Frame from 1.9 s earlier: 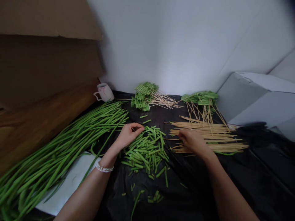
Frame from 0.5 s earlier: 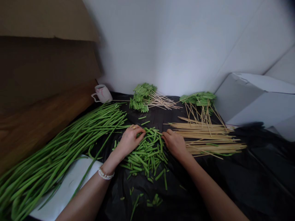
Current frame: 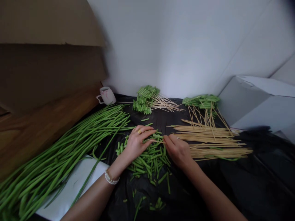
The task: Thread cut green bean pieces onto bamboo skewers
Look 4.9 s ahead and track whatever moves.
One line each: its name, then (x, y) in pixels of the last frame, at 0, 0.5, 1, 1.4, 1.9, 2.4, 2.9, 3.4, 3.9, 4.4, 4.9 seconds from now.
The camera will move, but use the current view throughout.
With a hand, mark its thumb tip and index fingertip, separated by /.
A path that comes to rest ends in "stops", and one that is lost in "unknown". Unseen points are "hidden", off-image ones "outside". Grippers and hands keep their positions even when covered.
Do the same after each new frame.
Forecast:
bamboo skewer: (183, 148) (187, 149) (187, 151) (188, 153) (188, 154) (188, 155) (187, 155) (184, 152) (184, 154) (187, 150) (189, 156)
cut green bean piece: hidden (148, 126) (149, 130) (151, 130) (151, 130) (152, 131) (152, 131) (148, 127) (150, 128) (163, 133) (165, 144)
left hand: (154, 139)/(156, 132) (147, 129)/(148, 129) (149, 131)/(151, 128) (151, 134)/(152, 129) (151, 133)/(150, 129) (151, 134)/(151, 130) (151, 134)/(151, 131) (148, 131)/(147, 129) (150, 133)/(149, 131) (155, 137)/(155, 134) (150, 131)/(151, 130)
right hand: (167, 141)/(164, 139) (167, 140)/(165, 134) (170, 144)/(161, 134) (169, 144)/(161, 135) (169, 144)/(162, 135) (168, 145)/(161, 136) (167, 144)/(161, 137) (168, 143)/(164, 140) (168, 145)/(163, 140) (171, 140)/(167, 135) (165, 147)/(168, 148)

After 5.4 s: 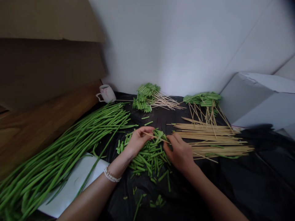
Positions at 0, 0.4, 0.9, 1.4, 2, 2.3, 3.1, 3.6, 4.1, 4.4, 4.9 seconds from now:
bamboo skewer: (181, 147) (177, 147) (183, 148) (183, 149) (184, 150) (183, 151) (181, 153) (192, 148) (190, 148) (189, 148) (183, 148)
cut green bean piece: (159, 139) (158, 140) (160, 134) (160, 134) (160, 135) (160, 135) (159, 138) (167, 130) (166, 131) (165, 131) (163, 133)
cut green bean piece: hidden (151, 130) (143, 125) (145, 126) (148, 125) (148, 125) (157, 137) (165, 132) (165, 131) (163, 131) (161, 131)
cut green bean piece: hidden hidden hidden hidden hidden hidden hidden hidden hidden (145, 132) (147, 124)
left hand: (155, 134)/(154, 129) (156, 134)/(155, 134) (145, 126)/(145, 122) (146, 127)/(147, 123) (147, 128)/(146, 125) (148, 128)/(147, 125) (157, 139)/(156, 137) (155, 140)/(158, 137) (155, 141)/(157, 140) (148, 133)/(148, 131) (147, 127)/(147, 125)
right hand: (167, 140)/(166, 140) (163, 142)/(163, 138) (167, 140)/(163, 137) (167, 141)/(163, 136) (168, 142)/(163, 137) (168, 142)/(162, 138) (166, 144)/(160, 141) (175, 138)/(171, 131) (173, 138)/(169, 133) (172, 138)/(168, 133) (171, 140)/(165, 133)

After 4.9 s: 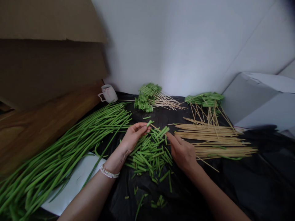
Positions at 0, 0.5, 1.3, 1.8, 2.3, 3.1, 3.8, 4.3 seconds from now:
bamboo skewer: (185, 148) (184, 150) (185, 150) (184, 150) (184, 151) (184, 152) (198, 149) (196, 149)
cut green bean piece: (149, 124) (148, 123) (148, 124) (149, 123) (149, 125) (150, 128) (164, 131) (162, 133)
left hand: (149, 127)/(149, 125) (147, 126)/(148, 125) (147, 126)/(147, 124) (148, 127)/(148, 125) (149, 129)/(149, 127) (151, 131)/(150, 130) (152, 134)/(153, 130) (156, 141)/(152, 140)
right hand: (172, 140)/(166, 133) (171, 142)/(164, 135) (172, 143)/(165, 135) (171, 142)/(164, 136) (172, 143)/(164, 137) (170, 145)/(163, 139) (177, 140)/(171, 132) (174, 141)/(168, 134)

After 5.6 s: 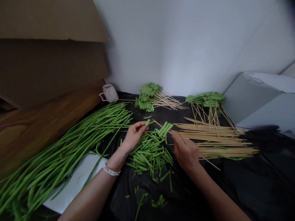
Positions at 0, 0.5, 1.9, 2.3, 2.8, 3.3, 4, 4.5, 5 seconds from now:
bamboo skewer: (186, 145) (186, 150) (185, 151) (186, 152) (184, 151) stops
cut green bean piece: (168, 130) (163, 133) stops
cut green bean piece: (166, 128) (161, 132) stops
cut green bean piece: (164, 127) (159, 131) stops
cut green bean piece: (147, 123) (146, 124) (150, 124) (151, 125) (157, 131) stops
left hand: (147, 127)/(149, 124) (147, 125)/(148, 123) (149, 128)/(149, 126) (151, 129)/(149, 128) (155, 135)/(155, 133) (146, 156)/(146, 152) (149, 129)/(148, 129) (148, 126)/(148, 126) (147, 126)/(147, 125)
right hand: (177, 138)/(170, 131) (172, 142)/(165, 135) stops

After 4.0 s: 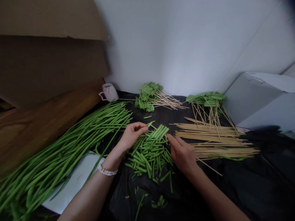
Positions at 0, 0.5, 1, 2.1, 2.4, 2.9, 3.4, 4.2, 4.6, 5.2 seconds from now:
cut green bean piece: (150, 125) (147, 124) (146, 123) (149, 124) (149, 125) (150, 126) (153, 131) (161, 125) (157, 128) (155, 130)
left hand: (149, 129)/(148, 129) (147, 126)/(148, 126) (147, 126)/(147, 125) (149, 129)/(148, 129) (149, 129)/(149, 129) (150, 130)/(150, 130) (154, 134)/(153, 133) (161, 152)/(159, 151) (147, 126)/(147, 123) (147, 127)/(148, 124)

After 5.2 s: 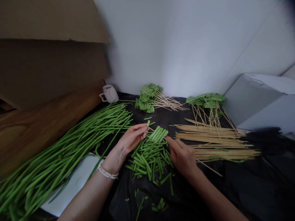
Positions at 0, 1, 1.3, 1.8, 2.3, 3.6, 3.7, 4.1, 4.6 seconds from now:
cut green bean piece: (148, 125) (149, 126) (150, 127) (151, 128) (153, 132) (157, 127) (157, 128) (157, 128) (153, 131)
cut green bean piece: hidden hidden hidden hidden hidden (149, 161) (151, 157) (150, 131) (147, 125)
left hand: (148, 128)/(148, 125) (149, 130)/(148, 128) (150, 131)/(149, 130) (151, 132)/(150, 132) (153, 134)/(152, 134) (146, 161)/(150, 161) (149, 157)/(152, 156) (150, 134)/(151, 133) (147, 128)/(149, 126)

